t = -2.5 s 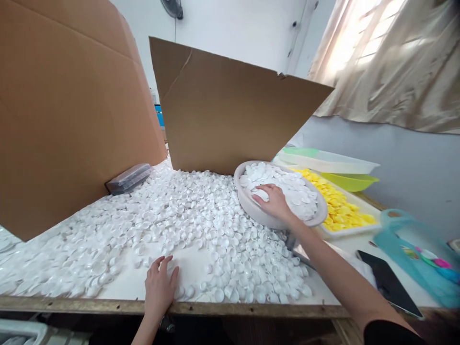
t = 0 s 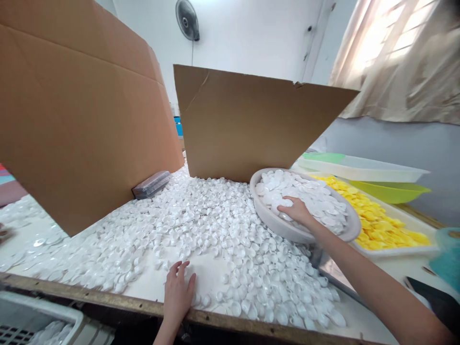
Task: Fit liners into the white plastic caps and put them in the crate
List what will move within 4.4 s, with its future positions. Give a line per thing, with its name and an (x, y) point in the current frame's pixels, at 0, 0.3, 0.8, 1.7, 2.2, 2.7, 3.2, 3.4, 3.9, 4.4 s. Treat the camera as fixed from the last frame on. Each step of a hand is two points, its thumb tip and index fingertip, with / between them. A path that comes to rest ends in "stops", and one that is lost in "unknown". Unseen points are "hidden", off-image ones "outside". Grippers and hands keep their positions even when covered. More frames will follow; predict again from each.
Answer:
handful of white liners: (285, 203) (302, 195) (256, 220) (153, 278) (162, 291) (172, 288) (172, 288) hidden hidden hidden
left hand: (191, 274)/(188, 263) (198, 265)/(184, 248) (173, 255)/(172, 246) (141, 265)/(150, 260) (146, 265)/(154, 262) (149, 265)/(155, 262) (162, 265)/(165, 261) (188, 270)/(186, 264) (187, 269)/(187, 265) (177, 267)/(180, 266)
right hand: (280, 206)/(281, 198) (293, 196)/(298, 189) unknown

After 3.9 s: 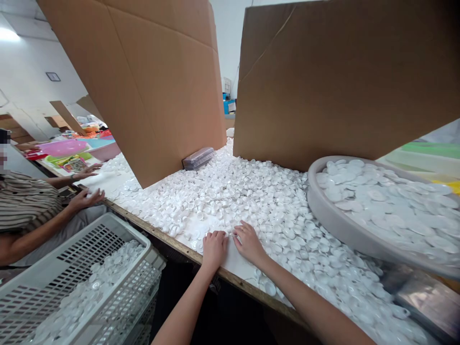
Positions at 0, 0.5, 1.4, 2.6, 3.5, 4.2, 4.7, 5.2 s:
white plastic cap: hidden (219, 237) (237, 233) hidden hidden hidden hidden hidden
round white liner: hidden (233, 246) (237, 234) hidden hidden hidden hidden hidden
white plastic cap: hidden hidden hidden hidden (232, 229) (229, 242) (231, 232) hidden
round white liner: hidden hidden hidden hidden (239, 249) (231, 239) (232, 232) hidden
left hand: (227, 238)/(226, 234) (218, 233)/(220, 232) (237, 229)/(236, 225) (119, 235)/(114, 236) (231, 233)/(232, 227) (230, 247)/(230, 233) (231, 224)/(231, 226) (231, 227)/(233, 224)
right hand: (236, 237)/(232, 235) (235, 240)/(234, 249) (235, 247)/(236, 246) (231, 235)/(228, 237) (238, 257)/(237, 247) (230, 240)/(230, 236) (231, 244)/(232, 237) (233, 245)/(232, 239)

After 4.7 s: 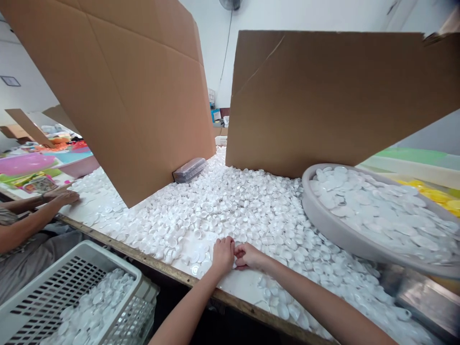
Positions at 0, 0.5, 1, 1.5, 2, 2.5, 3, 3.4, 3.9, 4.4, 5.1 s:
white plastic cap: hidden hidden hidden hidden (200, 232) (234, 255) (231, 259) (233, 253) hidden hidden hidden
round white liner: hidden hidden hidden hidden (228, 256) (246, 248) (233, 257) (234, 253) hidden hidden hidden
left hand: (233, 243)/(233, 244) (234, 245)/(235, 241) (191, 248)/(192, 246) (165, 243)/(164, 240) (199, 236)/(200, 231) (233, 264)/(238, 251) (231, 265)/(232, 250) (234, 245)/(233, 247) (235, 243)/(236, 243) (227, 244)/(227, 248) (192, 229)/(189, 231)
right hand: (236, 265)/(236, 257) (238, 266)/(237, 260) (231, 260)/(227, 259) (213, 241)/(214, 238) (232, 248)/(230, 254) (249, 247)/(249, 245) (233, 256)/(234, 254) (232, 259)/(235, 257) (232, 261)/(234, 259) (225, 261)/(227, 258) (219, 251)/(216, 248)

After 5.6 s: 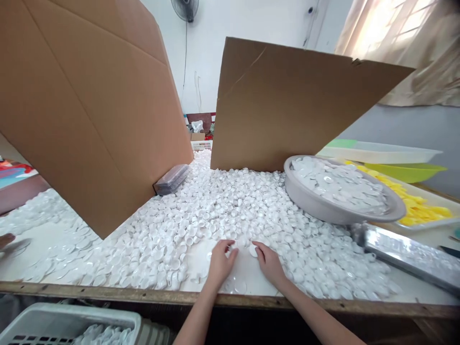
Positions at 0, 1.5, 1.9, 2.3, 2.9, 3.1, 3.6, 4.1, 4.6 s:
white plastic cap: (233, 247) (242, 251) (222, 255) hidden hidden hidden hidden hidden hidden
round white liner: (254, 251) (243, 251) hidden hidden hidden hidden hidden hidden hidden
white plastic cap: hidden hidden hidden hidden (223, 237) (225, 238) (238, 256) (242, 249) (237, 255)
round white liner: hidden hidden hidden hidden hidden (253, 256) (240, 254) (243, 249) hidden
left hand: (231, 248)/(230, 241) (239, 244)/(238, 242) (218, 252)/(219, 250) (102, 319)/(93, 319) (225, 241)/(223, 234) (228, 243)/(227, 235) (242, 261)/(238, 245) (240, 239)/(238, 241) (240, 240)/(242, 237)
right hand: (257, 248)/(252, 243) (242, 262)/(242, 257) (231, 261)/(231, 259) (221, 249)/(213, 246) (253, 260)/(245, 254) (257, 254)/(250, 250) (242, 252)/(240, 250) (242, 258)/(242, 255) (240, 257)/(242, 255)

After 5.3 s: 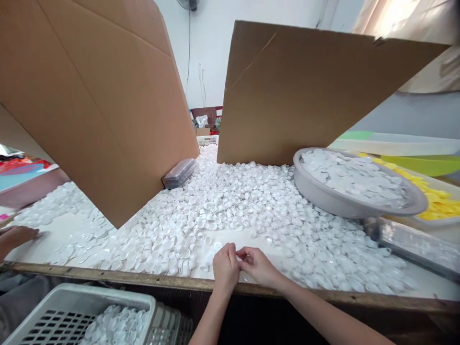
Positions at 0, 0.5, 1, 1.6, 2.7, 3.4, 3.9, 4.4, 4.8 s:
white plastic cap: hidden hidden (211, 239) (245, 244) (249, 238) (241, 244) (230, 262) hidden hidden
round white liner: hidden hidden (241, 246) (252, 242) (250, 238) (240, 249) (230, 262) hidden hidden
left hand: (230, 244)/(234, 257) (130, 302)/(125, 305) (209, 242)/(211, 233) (251, 252)/(244, 241) (247, 232)/(245, 233) (235, 232)/(239, 245) (222, 252)/(228, 264) unknown
right hand: (236, 263)/(234, 257) (214, 251)/(212, 250) (244, 240)/(242, 243) (252, 239)/(250, 238) (248, 247)/(250, 243) (243, 249)/(241, 244) (232, 268)/(230, 265) (231, 255)/(226, 258) (221, 251)/(218, 250)

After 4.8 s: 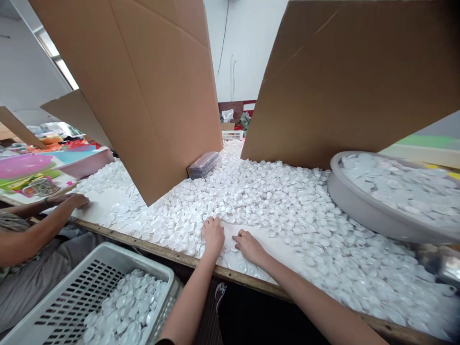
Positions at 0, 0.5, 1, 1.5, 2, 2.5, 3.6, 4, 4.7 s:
white plastic cap: hidden (222, 221) (267, 242) (265, 242) (269, 241) hidden hidden hidden hidden
round white liner: hidden (250, 237) (283, 243) (267, 240) (270, 241) hidden hidden hidden hidden
white plastic cap: hidden hidden hidden hidden hidden hidden (232, 219) (266, 242) (269, 245)
round white liner: hidden hidden hidden hidden hidden hidden (274, 251) (283, 249) (270, 245)
left hand: (221, 227)/(219, 221) (220, 225)/(222, 219) (267, 250)/(270, 237) (267, 250)/(263, 230) (268, 230)/(266, 229) (271, 230)/(269, 231) (235, 223)/(231, 218) (267, 247)/(265, 240) (268, 243)/(266, 243)
right hand: (237, 244)/(234, 242) (253, 236)/(250, 236) (284, 241)/(281, 236) (266, 242)/(269, 241) (271, 249)/(271, 243) (270, 249)/(272, 244) (274, 253)/(271, 246) (285, 250)/(283, 243) (268, 249)/(271, 246)

